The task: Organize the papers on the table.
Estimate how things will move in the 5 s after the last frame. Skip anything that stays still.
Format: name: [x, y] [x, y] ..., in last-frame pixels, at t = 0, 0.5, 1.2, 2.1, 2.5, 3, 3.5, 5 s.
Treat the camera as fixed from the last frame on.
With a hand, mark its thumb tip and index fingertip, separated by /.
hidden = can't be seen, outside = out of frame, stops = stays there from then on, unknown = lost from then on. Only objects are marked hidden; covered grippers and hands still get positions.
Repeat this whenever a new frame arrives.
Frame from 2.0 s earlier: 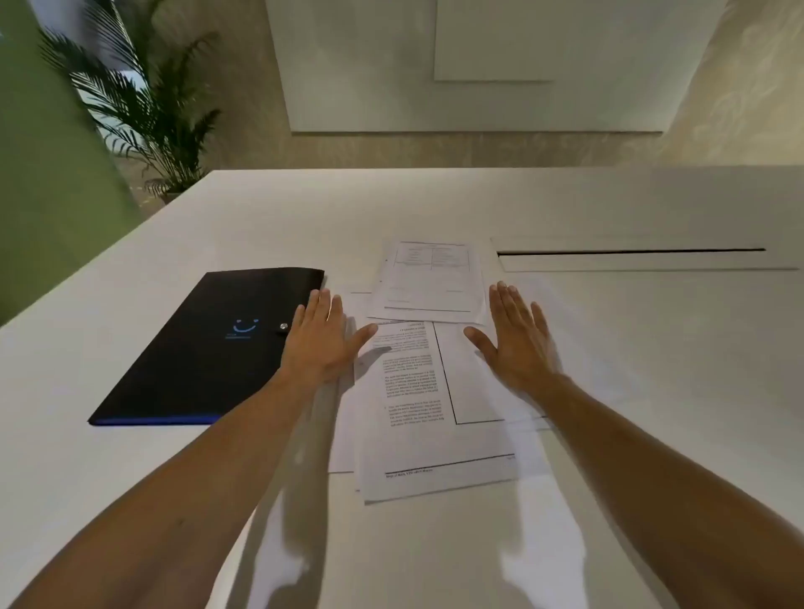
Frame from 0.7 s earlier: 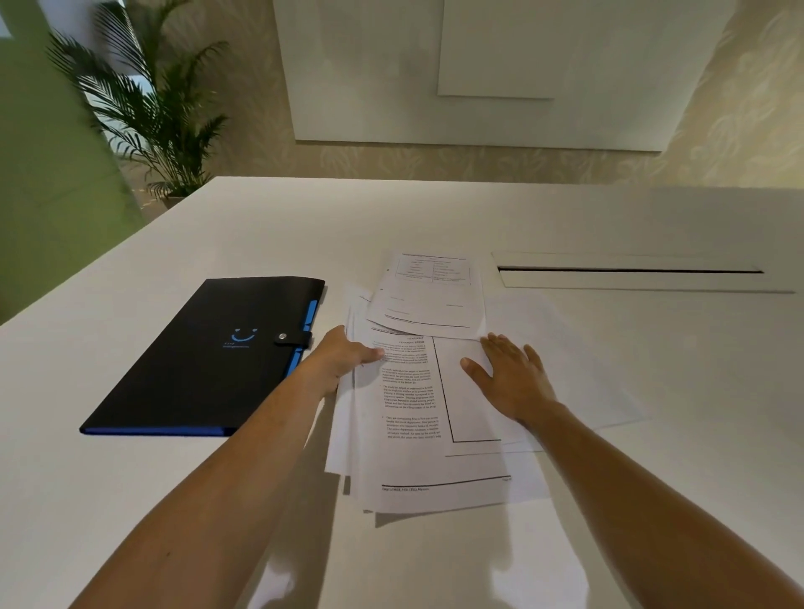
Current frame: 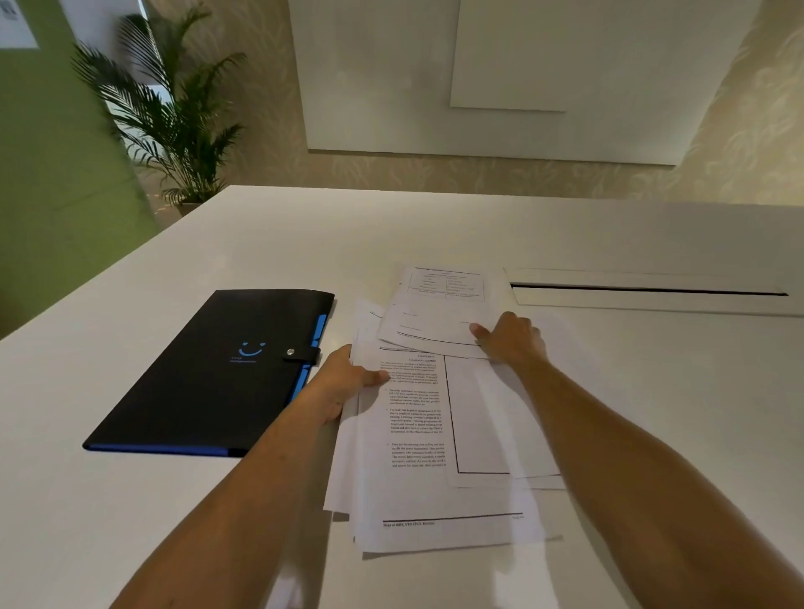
printed sheet with table: [440, 310] [441, 308] [442, 308] [419, 381] [416, 387] [417, 385] [418, 389] [420, 394]
printed sheet with flowchart: hidden hidden hidden [430, 296] [430, 296] [430, 296] [404, 294] [528, 218]
left hand: [389, 377]/[379, 358] [388, 376]/[381, 356] [390, 375]/[382, 353] [375, 341]/[381, 350] [387, 375]/[375, 356] [389, 371]/[374, 352] [393, 376]/[383, 350] [394, 386]/[377, 354]
right hand: [473, 326]/[500, 337] [469, 341]/[486, 337] [474, 341]/[496, 320] [463, 414]/[473, 374] [527, 368]/[553, 356] [511, 388]/[541, 381] [498, 387]/[486, 363] [542, 195]/[546, 186]

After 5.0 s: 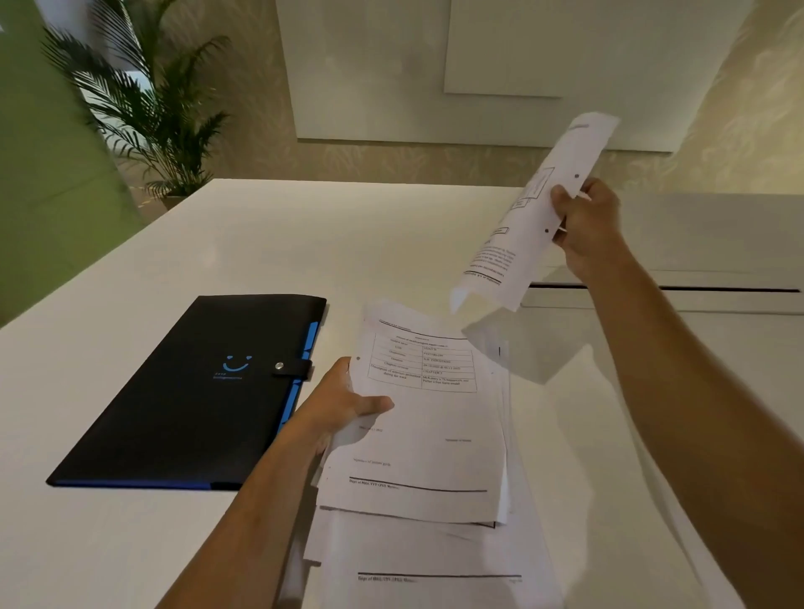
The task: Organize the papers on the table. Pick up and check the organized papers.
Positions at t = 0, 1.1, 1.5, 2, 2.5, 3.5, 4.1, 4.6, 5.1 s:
stack of printed papers: [421, 446] [430, 425] [447, 343] [459, 296] [450, 281] [455, 296] [449, 298] stops
printed sheet with flowchart: [534, 216] [425, 397] [442, 333] [457, 294] [449, 281] [453, 297] stops
left hand: [392, 402]/[374, 367] [396, 387]/[376, 356] [404, 333]/[379, 299] [410, 250]/[362, 214] [397, 241]/[375, 216] [415, 219]/[394, 174] [411, 216]/[369, 163] [406, 257]/[382, 231] [411, 284]/[380, 253]
right hand: [552, 191]/[556, 182] [485, 379]/[508, 364] [506, 324]/[503, 310] [517, 272]/[558, 235] [509, 270]/[535, 225] [525, 239]/[561, 185] [500, 282]/[523, 241] [501, 291]/[510, 259] [499, 316]/[524, 264]

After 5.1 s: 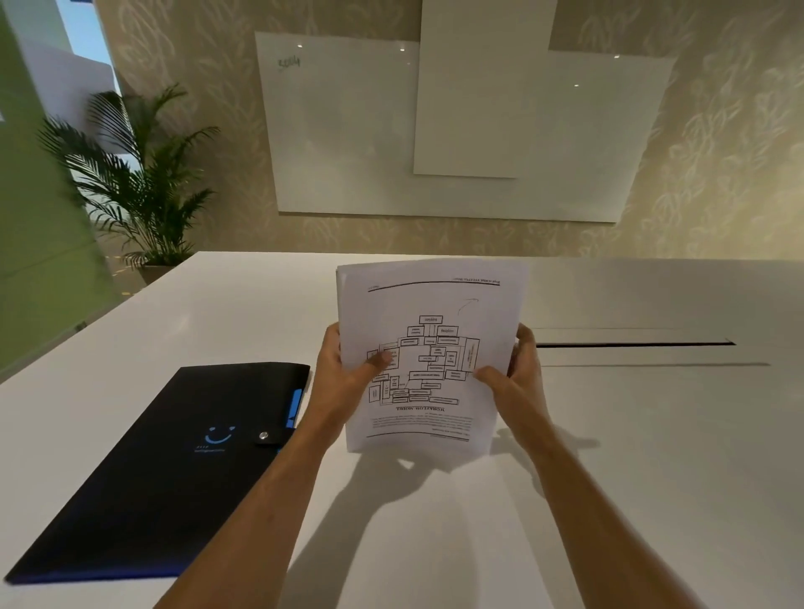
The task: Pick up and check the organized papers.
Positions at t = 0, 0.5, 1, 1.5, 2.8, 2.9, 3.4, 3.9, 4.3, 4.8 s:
stack of printed papers: [427, 359] [436, 362] [430, 358] [422, 323] [426, 386] [425, 399] [433, 362] [427, 379] stops
printed sheet with flowchart: [427, 359] [436, 362] [430, 358] [422, 323] [426, 386] [425, 399] [433, 362] [427, 379] stops
left hand: [393, 351]/[365, 323] [405, 351]/[399, 330] [399, 350]/[390, 336] [395, 343]/[382, 326] [357, 361]/[335, 339] [356, 376]/[338, 352] [354, 354]/[343, 334] [354, 376]/[340, 351] [359, 357]/[322, 304] [349, 357]/[319, 313]
right hand: [474, 377]/[492, 330] [474, 373]/[481, 337] [468, 390]/[462, 360] [483, 392]/[500, 376] [506, 385]/[512, 356] [507, 399]/[511, 367] [508, 358]/[527, 334] [502, 389]/[514, 361] [503, 368]/[549, 311] [513, 369]/[546, 319]

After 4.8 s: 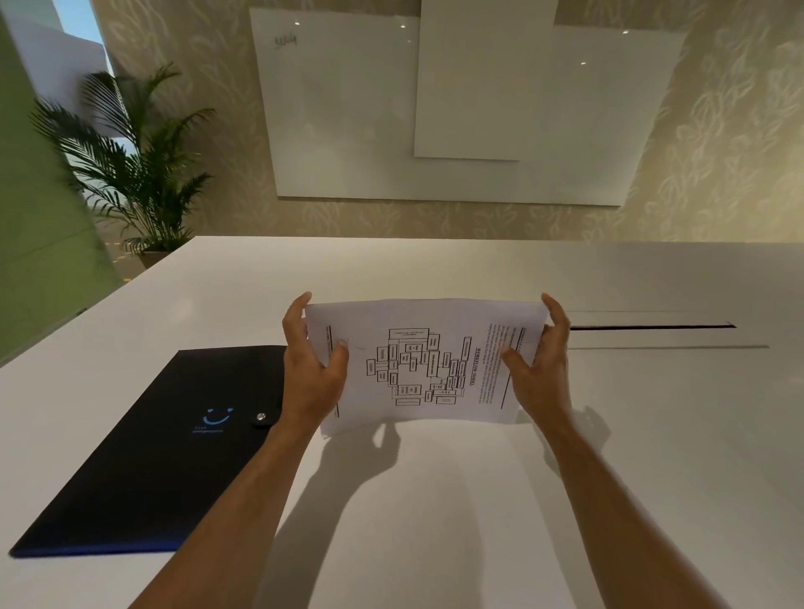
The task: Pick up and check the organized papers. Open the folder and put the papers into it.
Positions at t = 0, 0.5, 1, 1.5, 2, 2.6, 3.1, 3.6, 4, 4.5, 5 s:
stack of printed papers: [422, 363] [423, 361] [446, 341] [467, 331] [449, 357] [427, 344] [424, 364] [414, 429] [415, 442] stops
printed sheet with flowchart: [422, 363] [423, 361] [446, 341] [467, 331] [449, 357] [427, 344] [424, 364] [414, 429] [415, 442] stops
left hand: [343, 339]/[312, 294] [338, 378]/[334, 358] [369, 370]/[363, 349] [405, 410]/[401, 386] [354, 347]/[339, 324] [377, 329]/[365, 309] [376, 356]/[357, 337] [365, 417]/[354, 397] [370, 422]/[352, 396] [359, 416]/[346, 406] [241, 426]/[244, 419]
right hand: [509, 351]/[543, 300] [497, 395]/[500, 367] [491, 366]/[502, 360] [486, 351]/[501, 335] [482, 352]/[483, 335] [458, 354]/[468, 331] [456, 376]/[478, 347] [455, 427]/[464, 391] [454, 430]/[471, 416] [439, 403]/[464, 389] [263, 421]/[275, 417]

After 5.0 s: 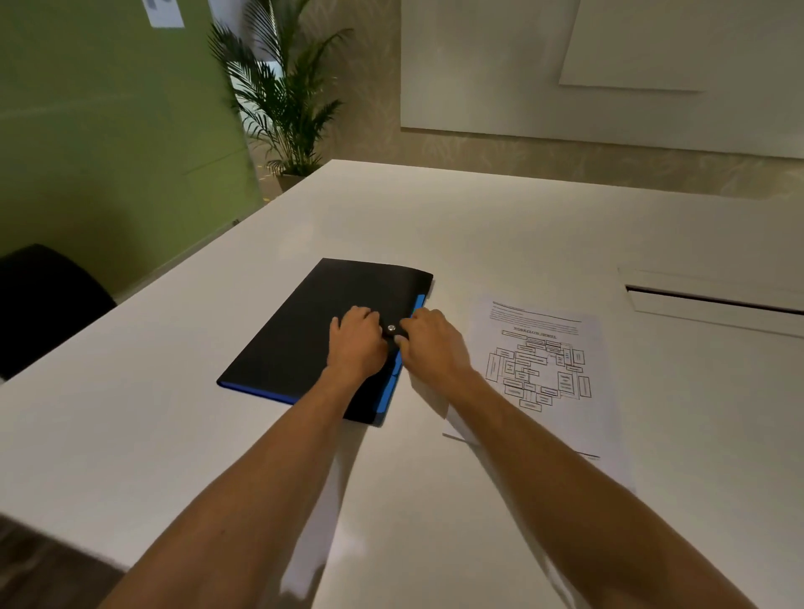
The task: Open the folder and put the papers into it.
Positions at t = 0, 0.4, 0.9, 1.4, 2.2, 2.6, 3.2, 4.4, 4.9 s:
black folder with blue smiley: [329, 334] [328, 335] [328, 335] [329, 335] [365, 316] [380, 311] [367, 327] [361, 330] [361, 330]
stack of printed papers: [538, 379] [538, 379] [538, 379] [538, 379] [538, 379] [538, 379] [538, 379] [536, 376] [551, 325]
printed sheet with flowchart: [538, 379] [538, 379] [538, 379] [538, 379] [538, 379] [538, 379] [538, 379] [536, 376] [551, 325]
left hand: [375, 331]/[377, 326] [382, 343]/[376, 315] [385, 330]/[379, 323] [403, 339]/[401, 318] [412, 317]/[377, 261] [385, 279]/[378, 250] [421, 315]/[411, 326] [465, 368]/[422, 334] [413, 325]/[413, 321]
right hand: [397, 330]/[405, 330] [390, 347]/[392, 325] [391, 323]/[397, 307] [422, 336]/[429, 320] [453, 304]/[450, 292] [461, 297]/[455, 289] [525, 322]/[546, 309] [587, 371]/[599, 360] [601, 332]/[615, 305]

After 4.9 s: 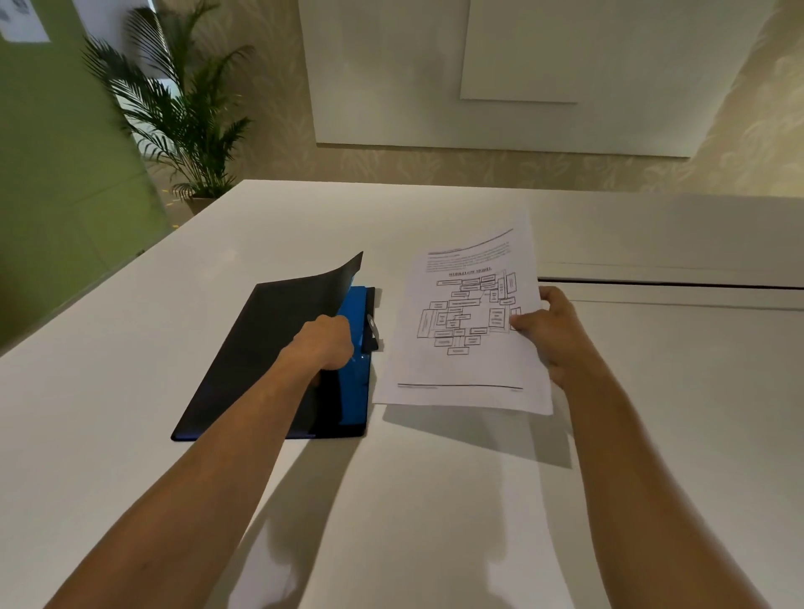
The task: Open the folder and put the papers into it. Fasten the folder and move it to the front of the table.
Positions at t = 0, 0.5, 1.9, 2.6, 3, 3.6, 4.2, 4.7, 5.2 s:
black folder with blue smiley: [284, 355] [312, 354] [395, 358] [395, 358] [394, 359] [395, 359] [411, 361] [496, 299] [525, 232]
stack of printed papers: [467, 323] [417, 339] hidden hidden hidden hidden hidden hidden hidden
printed sheet with flowchart: [467, 323] [417, 339] hidden hidden hidden hidden hidden hidden hidden
left hand: [339, 342]/[340, 338] [374, 334]/[371, 318] [472, 345]/[454, 321] [441, 346]/[444, 352] [450, 345]/[445, 351] [393, 344]/[385, 334] [362, 342]/[343, 328] [450, 320]/[441, 291] [485, 245]/[477, 231]
right hand: [512, 323]/[520, 297] [446, 328]/[457, 308] [479, 334]/[480, 330] [459, 350]/[459, 344] [458, 353]/[458, 341] [461, 363]/[477, 361] [464, 379]/[480, 361] [553, 329]/[567, 299] [566, 256]/[575, 237]

